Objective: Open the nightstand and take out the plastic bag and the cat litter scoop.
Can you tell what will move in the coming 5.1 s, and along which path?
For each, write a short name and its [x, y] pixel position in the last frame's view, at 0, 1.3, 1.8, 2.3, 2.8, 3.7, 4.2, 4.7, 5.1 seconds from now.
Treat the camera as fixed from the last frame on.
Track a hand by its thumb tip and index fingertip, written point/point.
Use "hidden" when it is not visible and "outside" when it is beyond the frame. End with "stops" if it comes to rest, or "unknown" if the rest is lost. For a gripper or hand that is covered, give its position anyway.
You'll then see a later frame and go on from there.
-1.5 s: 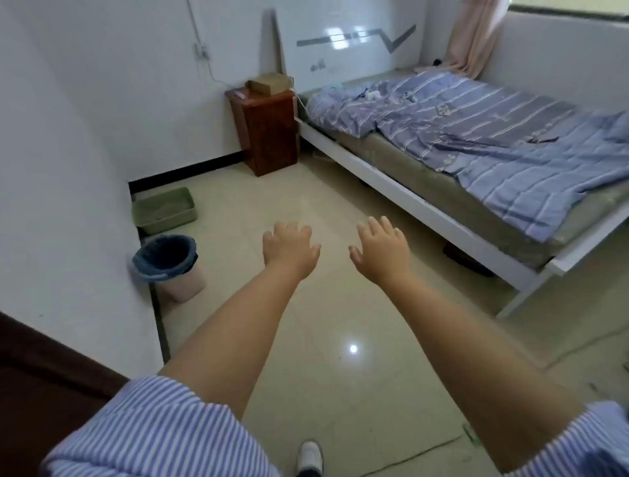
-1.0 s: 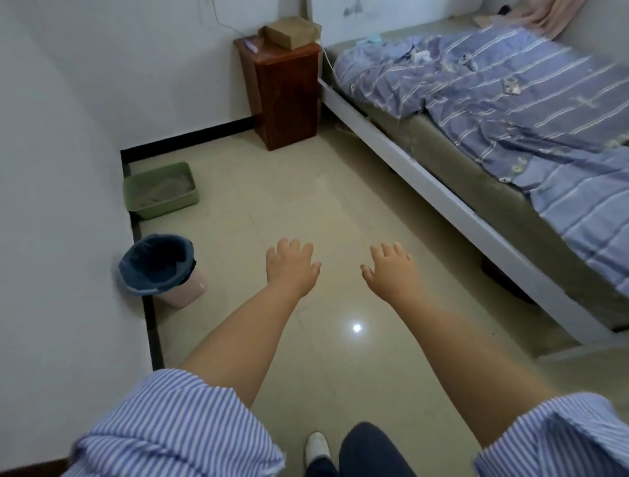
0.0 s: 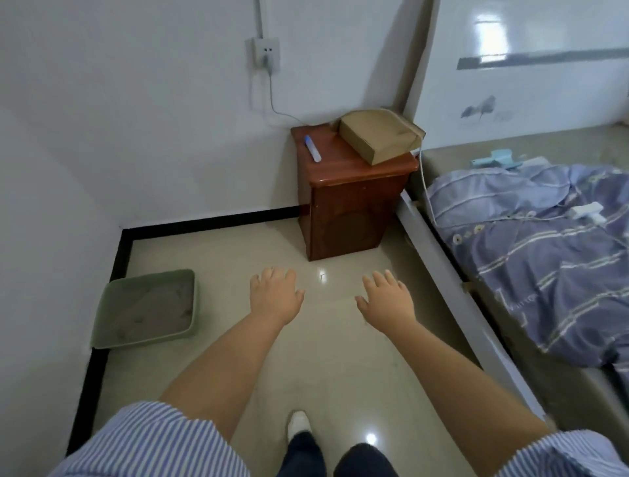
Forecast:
red-brown wooden nightstand door: [349, 228] hidden [372, 240] [394, 256] [407, 248] [385, 240] stops
translucent plastic bag with red print: hidden hidden hidden hidden [323, 215] [323, 215] [323, 215] [320, 215] [327, 228]
left hand: [302, 286]/[294, 271] [307, 179]/[309, 175] [318, 211]/[327, 204] [395, 240]/[410, 237] [417, 241]/[432, 232] [308, 245]/[312, 236] [309, 237]/[312, 235] [309, 237]/[308, 235] [321, 245]/[319, 235]

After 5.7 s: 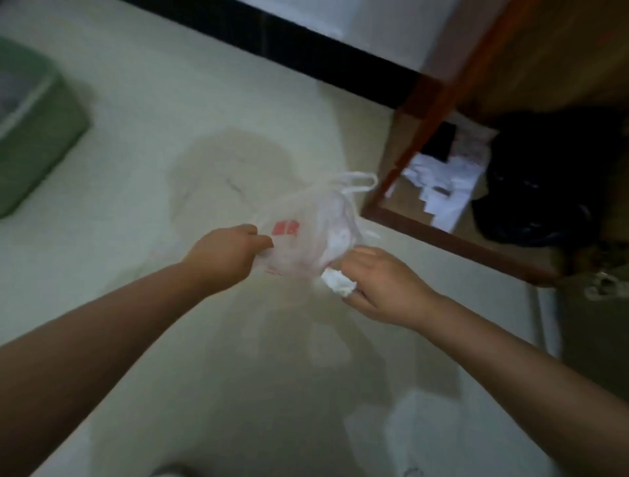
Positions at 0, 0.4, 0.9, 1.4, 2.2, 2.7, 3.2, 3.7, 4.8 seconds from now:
red-brown wooden nightstand door: [595, 339] hidden hidden hidden outside outside outside outside hidden
translucent plastic bag with red print: [307, 228] outside outside outside stops
white slotted litter scoop: [339, 251] outside outside outside stops
left hand: [257, 243]/[275, 236] outside outside [99, 194]/[113, 165] unknown
right hand: [338, 287]/[338, 282] outside outside [171, 176]/[161, 130] unknown

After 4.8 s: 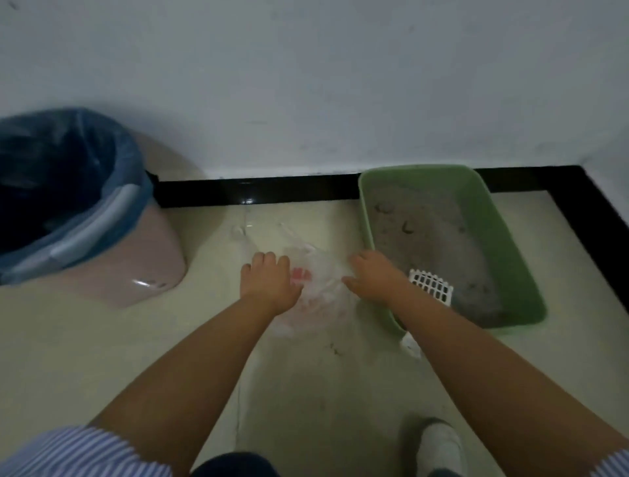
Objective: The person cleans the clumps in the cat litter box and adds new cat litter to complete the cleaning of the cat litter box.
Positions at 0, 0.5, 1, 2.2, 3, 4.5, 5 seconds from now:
translucent plastic bag with red print: [310, 290] [291, 309] [293, 286] [258, 285] [279, 257] [304, 308] [283, 322]
left hand: [302, 277]/[284, 257] [257, 320]/[239, 304] [252, 242]/[260, 263] [218, 290]/[225, 287] [248, 280]/[265, 302] [266, 284]/[259, 282] [229, 321]/[237, 333]
right hand: [341, 274]/[350, 259] [312, 282]/[304, 263] [299, 271]/[292, 268] [275, 245]/[276, 249] [292, 213]/[288, 229] [289, 267]/[287, 276] [313, 259]/[317, 268]

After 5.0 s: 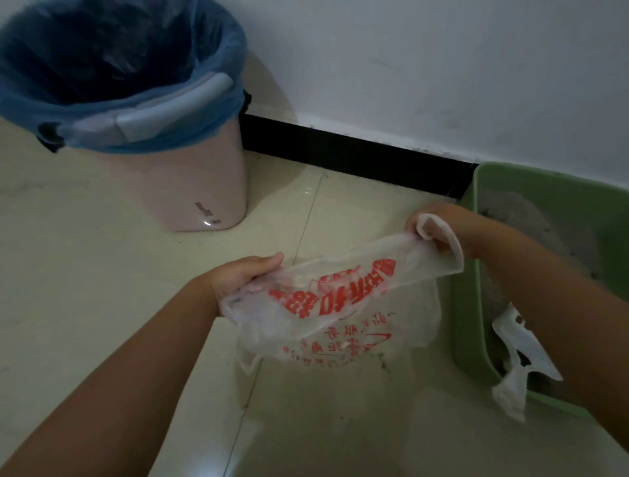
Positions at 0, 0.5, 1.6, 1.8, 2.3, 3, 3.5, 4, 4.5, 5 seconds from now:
translucent plastic bag with red print: [339, 305] [326, 234] [331, 295] [344, 308] [342, 296] [323, 273] [330, 291] [347, 286] [406, 289] [405, 278]
white slotted litter scoop: [521, 354] [521, 354] [521, 354] [521, 354] [521, 354] [521, 354] [521, 354] [521, 354] [516, 349] outside
left hand: [288, 273]/[288, 294] [264, 220]/[272, 234] [285, 250]/[263, 198] [276, 256]/[284, 266] [291, 263]/[276, 283] [286, 253]/[285, 274] [322, 297]/[315, 284] [339, 297]/[334, 261] [372, 266]/[361, 261] [468, 333]/[458, 312]
right hand: [402, 240]/[403, 253] [404, 174]/[410, 177] [357, 265]/[345, 274] [370, 264]/[353, 273] [410, 248]/[396, 230] [352, 300]/[326, 283] [361, 339]/[343, 315] [372, 263]/[368, 252] [492, 327]/[497, 326] [598, 414]/[600, 387]

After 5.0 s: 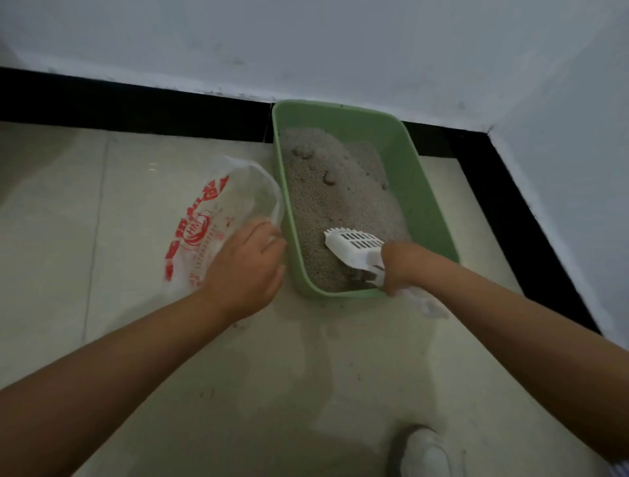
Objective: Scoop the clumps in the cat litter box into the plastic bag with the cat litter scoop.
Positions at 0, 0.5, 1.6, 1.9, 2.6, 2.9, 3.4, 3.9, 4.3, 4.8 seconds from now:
translucent plastic bag with red print: [218, 224] [218, 224] [218, 224] [218, 224] [218, 224] [207, 254] [223, 248] [210, 232] stops
white slotted litter scoop: [364, 253] [429, 251] [390, 221] [397, 211] [376, 204] [304, 209] [274, 208] [434, 211] [436, 227] [400, 228]
left hand: [279, 263]/[273, 247] [322, 272]/[304, 278] [332, 267]/[306, 275] [333, 267]/[306, 275] [217, 217]/[178, 191] [163, 234]/[168, 247] [180, 241]/[180, 244] [319, 253]/[297, 258] [322, 250]/[300, 261] [313, 257]/[300, 261]
right hand: [386, 287]/[387, 268] [449, 251]/[457, 256] [401, 248]/[406, 255] [387, 242]/[395, 248] [368, 235]/[375, 248] [299, 228]/[327, 241] [299, 212]/[302, 226] [434, 220]/[454, 234] [429, 238]/[455, 243] [388, 252]/[404, 260]

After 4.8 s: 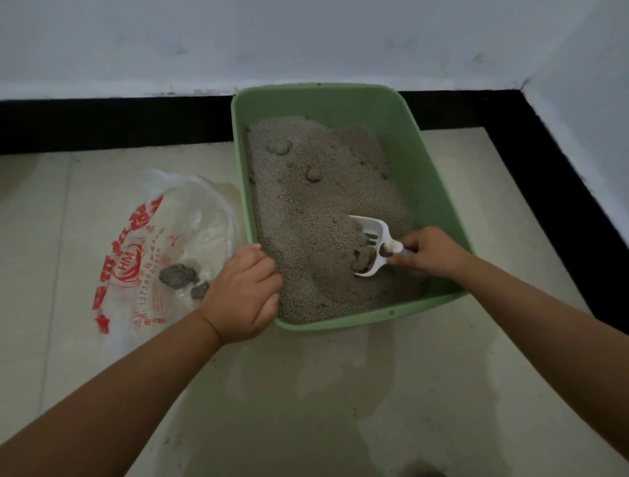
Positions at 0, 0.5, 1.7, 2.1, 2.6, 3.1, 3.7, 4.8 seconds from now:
translucent plastic bag with red print: [167, 256] [167, 256] [170, 278] [183, 276] [182, 276] [161, 251] stops
white slotted litter scoop: [369, 246] [340, 233] [225, 228] [183, 248] [237, 183] [355, 191] [298, 161] [344, 194]
left hand: [278, 281]/[267, 285] [278, 281]/[268, 286] [98, 274]/[97, 282] [104, 262]/[109, 271] [126, 249]/[91, 214] [262, 239]/[253, 246] [269, 240]/[258, 246] [267, 249]/[259, 256]
right hand: [384, 260]/[405, 269] [378, 254]/[390, 266] [263, 242]/[287, 254] [232, 247]/[233, 245] [294, 203]/[296, 214] [373, 195]/[399, 217] [302, 171]/[322, 189] [365, 221]/[384, 242]

